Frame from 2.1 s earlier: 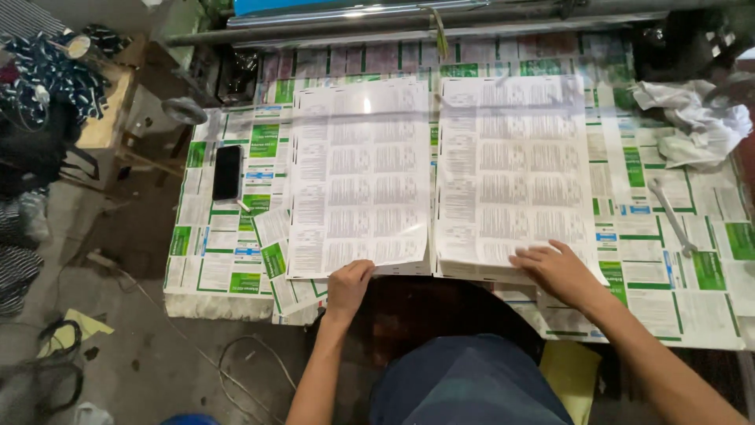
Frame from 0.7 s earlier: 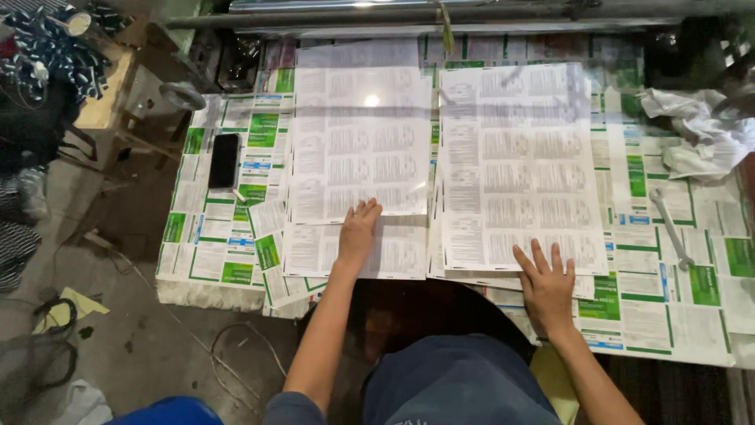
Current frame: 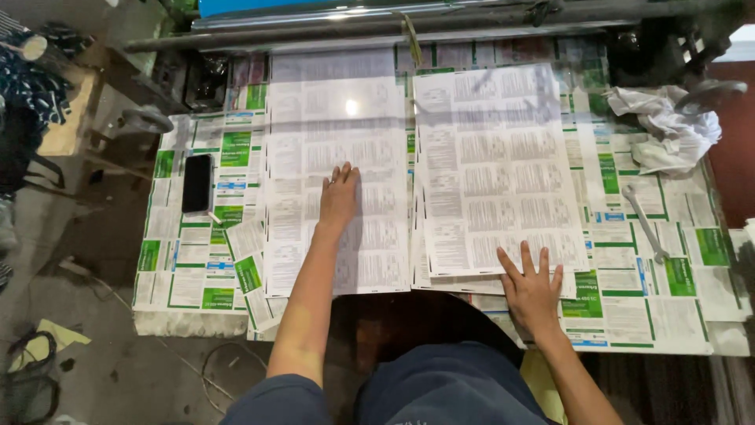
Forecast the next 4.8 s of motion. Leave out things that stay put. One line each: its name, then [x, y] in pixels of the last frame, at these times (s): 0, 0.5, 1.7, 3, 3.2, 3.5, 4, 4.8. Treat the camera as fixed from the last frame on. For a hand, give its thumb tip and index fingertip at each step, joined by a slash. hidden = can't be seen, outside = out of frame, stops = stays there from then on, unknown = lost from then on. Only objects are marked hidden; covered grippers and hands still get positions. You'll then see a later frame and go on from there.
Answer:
white printed sheet: [334, 89] [332, 72] hidden hidden hidden hidden hidden hidden
white printed sheet: [497, 165] [483, 131] [487, 76] hidden hidden hidden hidden hidden
white printed sheet: hidden [338, 188] [338, 188] [328, 177] [327, 158] [331, 133] [336, 105] [329, 65]
white printed sheet: hidden hidden [493, 188] [500, 161] [492, 171] [498, 174] [501, 171] [492, 113]
left hand: [347, 194]/[356, 171] [360, 259]/[355, 240] [347, 288]/[351, 281] [342, 277]/[348, 257] [342, 255]/[347, 237] [343, 226]/[347, 212] [346, 200]/[347, 181] [359, 301]/[354, 269]
right hand: [502, 278]/[499, 249] [489, 236]/[490, 208] [478, 191]/[489, 159] [516, 274]/[507, 252] [509, 277]/[505, 254] [502, 285]/[507, 259] [494, 289]/[506, 255] [490, 213]/[501, 180]

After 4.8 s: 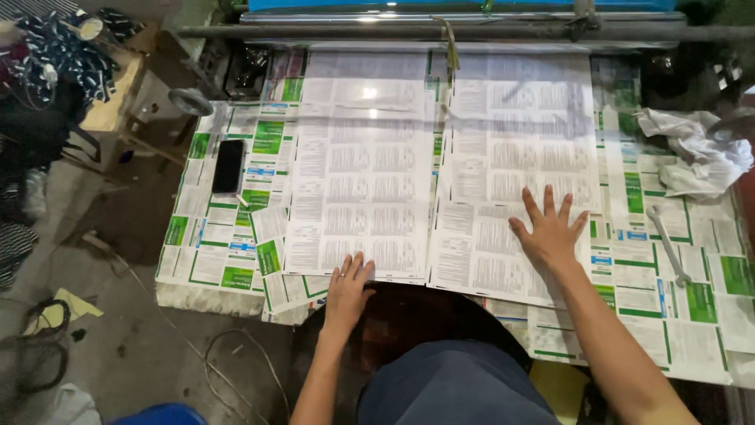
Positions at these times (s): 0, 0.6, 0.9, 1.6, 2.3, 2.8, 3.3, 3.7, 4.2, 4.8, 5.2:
white printed sheet: [523, 122] [527, 87] [527, 87] hidden hidden hidden hidden hidden hidden hidden hidden
white printed sheet: [361, 176] [361, 176] [364, 181] [358, 185] [361, 185] [356, 182] [358, 168] [366, 144] [372, 102] [368, 77] [368, 77]
white printed sheet: hidden [517, 197] [517, 197] [516, 195] [517, 184] [519, 177] [525, 177] [522, 184] [527, 172] [516, 134] [524, 115]
left hand: [372, 294]/[370, 263] [371, 289]/[370, 266] [372, 285]/[370, 266] [385, 285]/[387, 265] [381, 281]/[386, 272] [371, 253]/[371, 254] [387, 258]/[386, 244] [385, 236]/[391, 219] [386, 193]/[394, 174] [392, 297]/[382, 265] [378, 296]/[380, 271]
right hand: [510, 222]/[525, 190] [508, 239]/[528, 204] [509, 314]/[521, 255] [533, 303]/[520, 276] [544, 277]/[539, 271] [563, 263]/[556, 255] [530, 293]/[530, 266] [517, 300]/[530, 267] [510, 302]/[530, 267] [505, 236]/[523, 204] [508, 225]/[529, 194]

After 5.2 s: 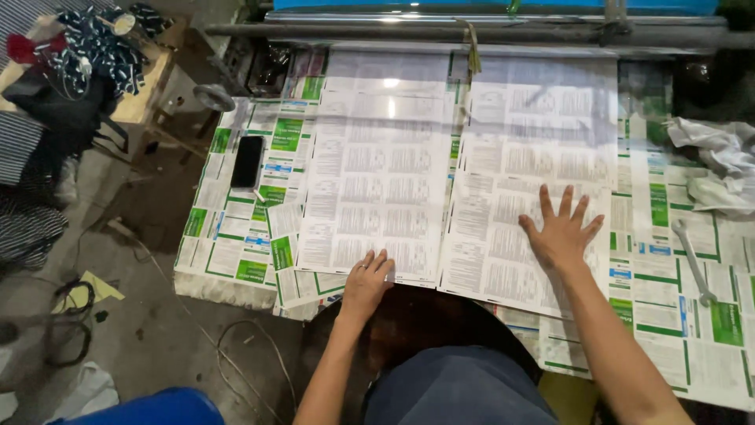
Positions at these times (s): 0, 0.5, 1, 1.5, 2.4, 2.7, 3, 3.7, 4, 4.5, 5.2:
white printed sheet: [543, 106] [545, 76] [545, 76] hidden hidden hidden hidden hidden hidden hidden hidden
white printed sheet: [376, 181] [377, 171] [382, 173] [375, 157] [373, 129] [377, 118] [385, 99] [376, 76] [376, 76] hidden hidden
white printed sheet: [530, 205] [530, 205] [536, 187] [552, 175] [534, 182] [536, 180] [536, 181] [519, 145] [533, 133] [540, 94] [540, 94]
white printed sheet: hidden hidden hidden hidden hidden hidden hidden hidden hidden [531, 190] [559, 197]
left hand: [387, 285]/[390, 260] [387, 276]/[387, 259] [388, 274]/[389, 260] [370, 232]/[370, 232] [382, 220]/[386, 199] [384, 205]/[391, 183] [387, 197]/[395, 170] [393, 288]/[394, 260] [393, 281]/[394, 263] [388, 266]/[390, 260] [397, 259]/[395, 256]
right hand: [521, 219]/[545, 188] [515, 307]/[529, 263] [553, 293]/[543, 277] [574, 250]/[578, 249] [521, 292]/[537, 260] [515, 304]/[535, 269] [517, 303]/[537, 269] [516, 247]/[536, 213] [520, 228]/[543, 194] [522, 312]/[531, 256] [571, 270]/[570, 270]

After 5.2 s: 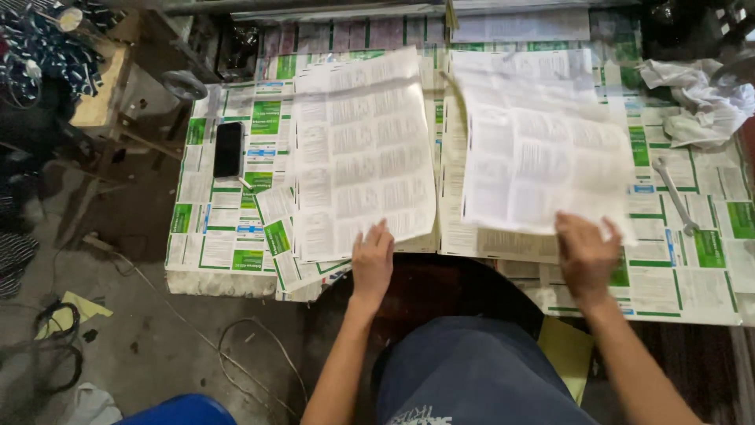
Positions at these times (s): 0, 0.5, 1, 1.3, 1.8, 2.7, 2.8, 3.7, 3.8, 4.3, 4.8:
white printed sheet: [363, 159] [357, 142] [359, 123] [355, 106] [359, 89] [349, 36] [349, 36] hidden hidden hidden hidden
white printed sheet: [540, 156] [518, 145] [525, 139] [530, 141] [533, 135] [521, 86] [519, 81] [509, 33] [509, 33] [509, 33] hidden
white printed sheet: hidden hidden hidden hidden hidden hidden hidden [515, 156] [515, 156] [543, 146] [521, 142]
left hand: [388, 237]/[386, 234] [383, 233]/[388, 217] [382, 214]/[386, 195] [377, 200]/[383, 178] [380, 176]/[383, 156] [395, 266]/[392, 234] [390, 261]/[391, 236] [388, 249]/[387, 241] [387, 246]/[387, 240] [382, 219]/[381, 215] [387, 238]/[387, 214]
right hand: [559, 225]/[559, 225] [540, 247]/[535, 235] [542, 244]/[538, 234] [542, 244]/[541, 237] [531, 251]/[533, 232] [500, 211]/[520, 171] [500, 204]/[520, 163] [519, 271]/[512, 225] [526, 263]/[513, 228] [578, 217]/[573, 210] [511, 261]/[520, 228]

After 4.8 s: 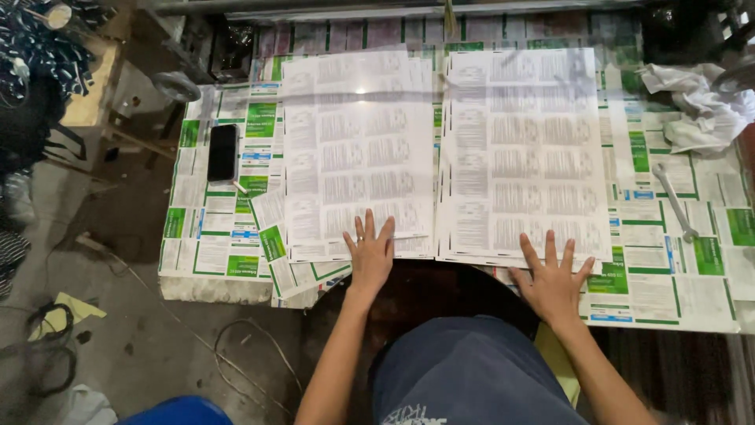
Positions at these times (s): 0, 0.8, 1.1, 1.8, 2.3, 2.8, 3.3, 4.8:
white printed sheet: [352, 145] [368, 94] [376, 67] [361, 30] [361, 30] hidden hidden hidden
white printed sheet: [527, 148] [536, 145] [546, 140] [529, 83] [531, 43] [531, 43] [531, 43] hidden
white printed sheet: hidden hidden hidden [359, 152] [363, 157] [369, 154] [363, 148] [382, 111]
white printed sheet: hidden hidden hidden hidden [521, 161] [521, 161] [534, 142] [522, 134]
left hand: [390, 241]/[390, 217] [383, 182]/[385, 160] [388, 176]/[387, 150] [392, 268]/[389, 238] [382, 252]/[384, 243] [384, 250]/[390, 231] [380, 220]/[382, 200] [405, 229]/[387, 197]
right hand: [515, 267]/[524, 234] [503, 273]/[522, 237] [505, 271]/[525, 235] [504, 199]/[521, 162] [502, 215]/[521, 176] [525, 267]/[517, 227] [558, 215]/[563, 216] [505, 261]/[524, 222]

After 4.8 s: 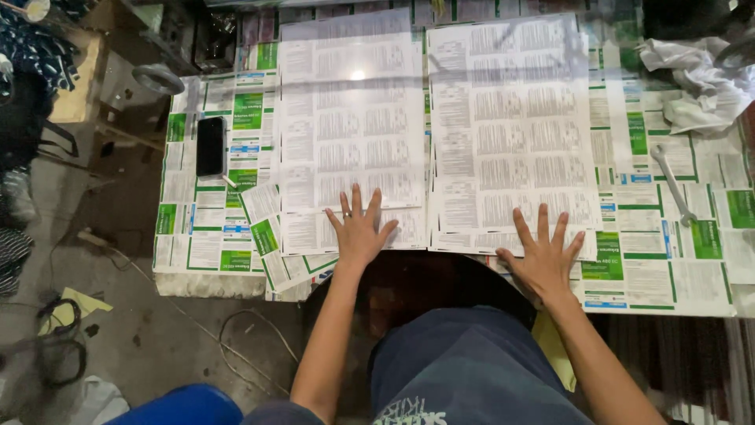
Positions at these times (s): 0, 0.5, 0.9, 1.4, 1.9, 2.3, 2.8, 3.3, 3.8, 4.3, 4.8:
white printed sheet: [349, 111] [347, 80] [342, 20] [342, 20] [342, 20] hidden hidden hidden hidden hidden hidden
white printed sheet: [511, 122] [513, 119] [516, 120] [509, 80] [513, 52] [511, 27] [511, 27] hidden hidden hidden hidden
white printed sheet: hidden hidden [349, 148] [349, 148] [349, 148] [349, 145] [348, 146] [345, 151] [350, 135] [348, 100] [357, 62]
white printed sheet: hidden hidden hidden hidden [511, 152] [511, 152] [511, 137] [524, 133] [520, 132] [522, 131] [533, 126]
left hand: [396, 223]/[376, 191] [387, 183]/[370, 153] [391, 189]/[374, 159] [386, 256]/[380, 225] [382, 250]/[378, 229] [378, 236]/[379, 227] [375, 232]/[378, 218] [375, 243]/[379, 222] [380, 232]/[380, 210] [378, 195]/[374, 171] [382, 163]/[378, 138]
right hand: [498, 252]/[516, 212] [497, 251]/[518, 210] [496, 248]/[518, 208] [491, 202]/[512, 162] [489, 170]/[514, 131] [488, 251]/[500, 199] [526, 231]/[518, 223] [536, 232]/[530, 228] [513, 251]/[518, 229] [505, 261]/[519, 227] [506, 259]/[523, 224]

